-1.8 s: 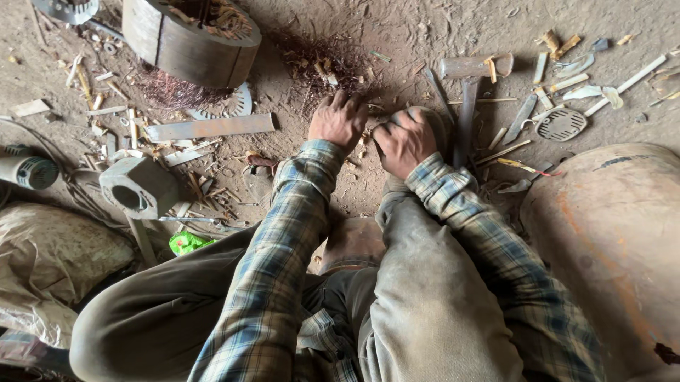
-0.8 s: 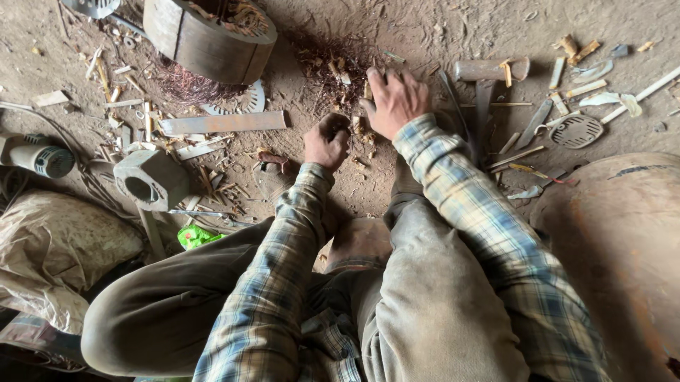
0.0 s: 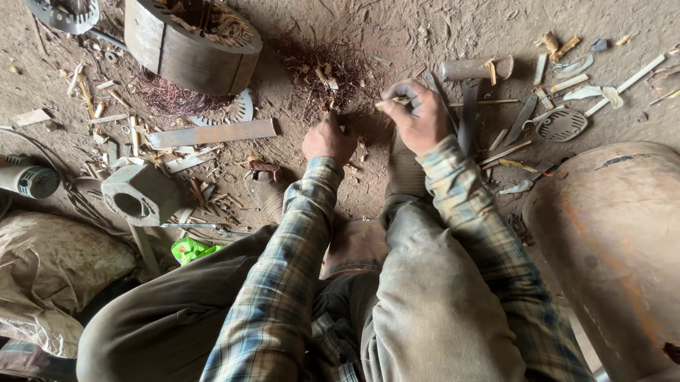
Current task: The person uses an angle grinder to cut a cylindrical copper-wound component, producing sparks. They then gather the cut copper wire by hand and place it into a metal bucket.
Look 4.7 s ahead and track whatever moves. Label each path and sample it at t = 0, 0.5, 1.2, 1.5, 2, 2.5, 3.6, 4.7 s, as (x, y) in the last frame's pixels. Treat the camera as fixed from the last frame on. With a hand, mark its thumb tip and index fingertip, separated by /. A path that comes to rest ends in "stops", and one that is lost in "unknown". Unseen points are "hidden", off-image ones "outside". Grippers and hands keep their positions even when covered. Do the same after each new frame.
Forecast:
small tan insulation scrap with copper wire: (328, 81) (328, 81) (328, 81) (328, 81) (328, 81) (328, 81) hidden (346, 89)
handful of yellowish paper scraps: (395, 102) (399, 117) (404, 137) (406, 146) (617, 112) (608, 101) stops
left hand: (352, 125)/(339, 127) (332, 118)/(337, 111) (348, 129)/(346, 126) (346, 172)/(354, 157) (366, 239)/(361, 228) (367, 168)/(366, 163) (313, 79)/(316, 53) (338, 103)/(337, 78)
right hand: (384, 100)/(387, 100) (381, 138)/(379, 142) (366, 138)/(373, 143) (387, 117)/(392, 122) (557, 116)/(577, 97) (439, 105)/(456, 108) (382, 115)/(387, 112) (359, 87)/(359, 85)

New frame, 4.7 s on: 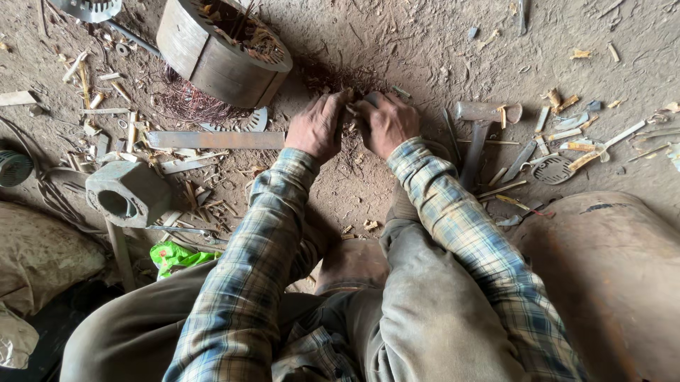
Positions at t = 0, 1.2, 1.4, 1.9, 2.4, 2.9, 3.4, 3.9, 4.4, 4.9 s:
small tan insulation scrap with copper wire: (350, 107) (352, 116) (347, 98) (353, 111) (346, 155) (322, 305) (284, 329) (303, 343) (297, 312) (304, 306)
left hand: (339, 120)/(342, 96) (345, 125)/(318, 90) (348, 116)/(330, 89) (356, 120)/(342, 86) (312, 148)/(309, 127) (325, 275)/(328, 262) (294, 324)/(307, 308) (307, 336)/(317, 312) (315, 299)/(321, 277) (307, 301)/(310, 286)
right hand: (361, 106)/(361, 104) (356, 113)/(360, 108) (358, 115)/(360, 112) (363, 117)/(361, 110) (359, 146)/(360, 140) (344, 296)/(330, 262) (316, 323)/(302, 298) (328, 329)/(317, 308) (318, 321)/(311, 301) (328, 293)/(324, 279)

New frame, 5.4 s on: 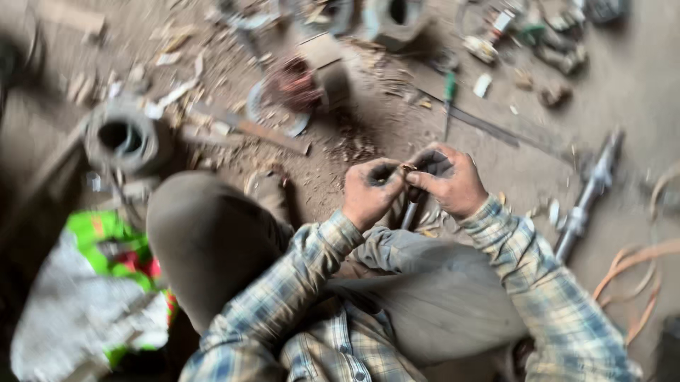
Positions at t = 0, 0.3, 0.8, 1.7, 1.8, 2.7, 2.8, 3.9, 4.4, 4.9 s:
small tan insulation scrap with copper wire: (408, 168) (542, 202) (566, 263) (556, 250) (551, 249) (546, 242) (545, 244) (542, 255) stops
left hand: (401, 168)/(402, 162) (531, 206)/(527, 208) (579, 261)/(571, 251) (558, 250)/(553, 242) (551, 246)/(546, 235) (534, 242)/(543, 237) (534, 243)/(542, 238) (538, 258)/(543, 253) (529, 254)/(530, 245) (536, 262)/(542, 250)
right hand: (403, 172)/(405, 159) (544, 217)/(556, 212) (568, 267)/(568, 252) (540, 247)/(547, 252) (538, 247)/(543, 252) (546, 257)/(560, 247) (549, 253)/(557, 247) (546, 261)/(544, 259) (543, 261)/(544, 259) (540, 261)/(540, 259)

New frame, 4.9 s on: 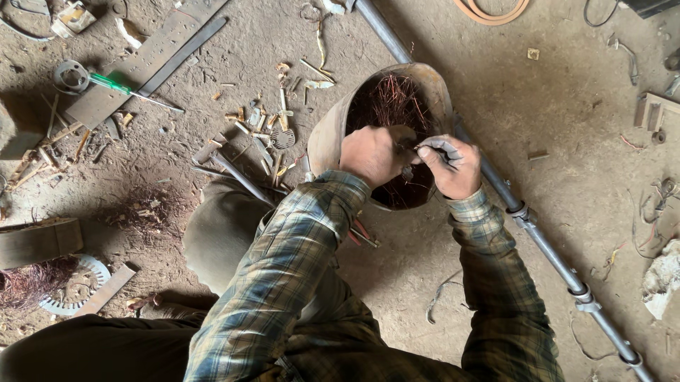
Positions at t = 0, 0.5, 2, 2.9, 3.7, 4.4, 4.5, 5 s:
small tan insulation scrap with copper wire: (415, 149) (419, 155) (416, 149) hidden (420, 141) (422, 143) (423, 143) (432, 142)
right hand: (424, 148)/(423, 145) (426, 153)/(425, 151) (424, 150)/(423, 146) (423, 146)/(423, 143) (441, 144)/(437, 136) (428, 145)/(430, 140) (431, 146)/(432, 140) (429, 149)/(425, 144)

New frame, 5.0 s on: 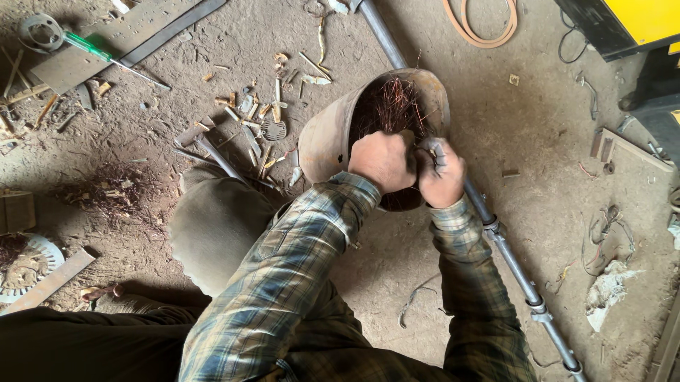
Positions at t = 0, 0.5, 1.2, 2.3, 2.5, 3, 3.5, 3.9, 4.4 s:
small tan insulation scrap with copper wire: (427, 145) (435, 145) (424, 148) (437, 152) (430, 141) (435, 150) (432, 151) (429, 154) (431, 162)
left hand: (410, 164)/(402, 152) (401, 166)/(397, 136) (405, 164)/(403, 150) (422, 160)/(416, 153) (420, 150)/(417, 147) (421, 153)/(416, 145) (415, 175)/(410, 164) (411, 171)/(410, 157) (422, 162)/(427, 149)
right hand: (423, 152)/(420, 147) (442, 144)/(440, 142) (426, 147)/(426, 145) (437, 146)/(437, 145) (445, 146)/(440, 145) (437, 151)/(436, 152) (430, 156)/(429, 161) (428, 159)/(428, 157) (433, 159)/(433, 161)

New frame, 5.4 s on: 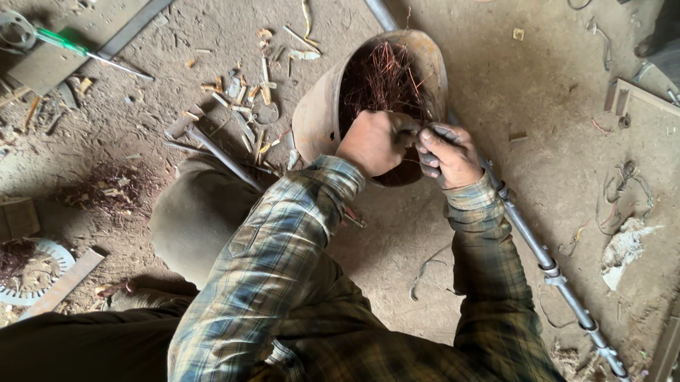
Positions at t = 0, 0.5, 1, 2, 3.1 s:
small tan insulation scrap with copper wire: (420, 129) (417, 130) (412, 132) (375, 119) (385, 127)
left hand: (408, 137)/(417, 126) (395, 136)/(401, 113) (405, 142)/(409, 123) (362, 118)/(374, 105) (377, 131)/(385, 114)
right hand: (427, 134)/(427, 142) (430, 137)/(418, 112) (412, 145)/(422, 99) (405, 160)/(409, 152) (403, 156)/(404, 154)

